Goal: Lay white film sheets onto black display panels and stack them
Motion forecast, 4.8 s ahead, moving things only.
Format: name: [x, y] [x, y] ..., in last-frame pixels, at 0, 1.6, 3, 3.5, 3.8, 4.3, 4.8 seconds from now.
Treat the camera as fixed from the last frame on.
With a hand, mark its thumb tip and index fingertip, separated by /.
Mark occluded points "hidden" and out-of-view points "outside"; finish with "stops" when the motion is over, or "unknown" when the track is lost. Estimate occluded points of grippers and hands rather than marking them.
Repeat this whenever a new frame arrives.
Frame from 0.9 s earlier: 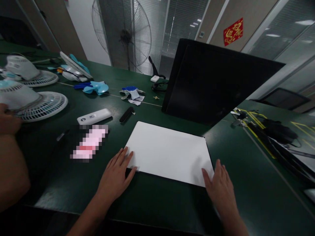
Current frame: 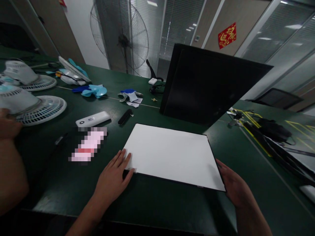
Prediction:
black display panel: [171, 157] [228, 192] [164, 150] [164, 150] [164, 150] [164, 150] hidden
opaque white sheet: [171, 155] [265, 204] [258, 179] [226, 170] [207, 164] [176, 155] [167, 148]
left hand: [133, 169]/[130, 155] [227, 168]/[219, 164] [140, 180]/[142, 158] [141, 175]/[144, 155] [140, 174]/[140, 153] [132, 155]/[127, 142] [142, 143]/[139, 130]
right hand: [220, 168]/[215, 161] [243, 209]/[241, 191] [241, 187]/[245, 178] unknown

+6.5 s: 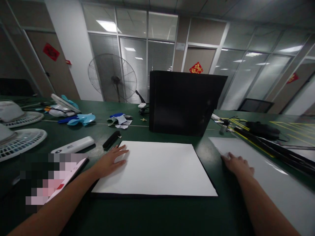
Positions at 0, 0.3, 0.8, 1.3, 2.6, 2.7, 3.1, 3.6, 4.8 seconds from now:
translucent film sheet: [266, 180] [262, 175] [247, 175] [166, 166] [156, 171] [156, 171] [156, 171] [156, 171] hidden
translucent film sheet: hidden hidden hidden [253, 188] [253, 188] [253, 188] [249, 180] [243, 176] [168, 172]

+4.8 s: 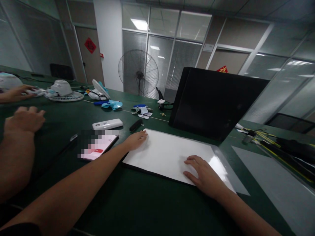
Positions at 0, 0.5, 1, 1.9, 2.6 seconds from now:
translucent film sheet: [192, 161] [177, 159] [178, 159] [178, 159] hidden
translucent film sheet: [281, 189] [281, 189] [280, 189] [248, 183] [209, 165]
right hand: [184, 173]/[184, 162] [200, 161]/[200, 151] [237, 161]/[246, 163] [217, 155]/[214, 149] [179, 180]/[179, 164]

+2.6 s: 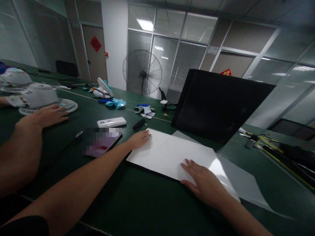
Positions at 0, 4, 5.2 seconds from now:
opaque white sheet: [180, 160] [198, 155] hidden
translucent film sheet: [214, 167] [197, 156] hidden
left hand: [149, 138]/[151, 136] [164, 148]/[166, 149] [145, 128]/[151, 131]
right hand: [182, 180]/[182, 164] [245, 159]/[245, 164] unknown

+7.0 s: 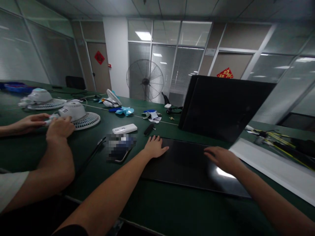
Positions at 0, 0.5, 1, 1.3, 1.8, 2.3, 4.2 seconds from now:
translucent film sheet: [276, 169] [276, 169] outside outside [288, 165] [263, 173] [191, 163]
right hand: [207, 156]/[205, 154] [240, 157]/[244, 153] [252, 156]/[249, 157] [250, 158]/[251, 160] [261, 154]/[260, 153] [216, 156]/[216, 160] [241, 156]/[241, 156]

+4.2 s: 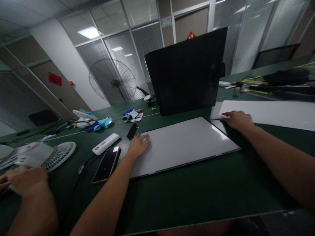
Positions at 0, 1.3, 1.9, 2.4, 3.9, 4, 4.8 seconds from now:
translucent film sheet: hidden hidden [254, 124] [254, 124] [264, 129] [259, 130] [196, 138]
translucent film sheet: [268, 119] [262, 124] [222, 132] [186, 144] [181, 144] stops
right hand: [220, 116]/[222, 115] [220, 115]/[228, 116] [186, 137]/[186, 129] [182, 162]/[172, 149] [214, 119]/[221, 117] unknown

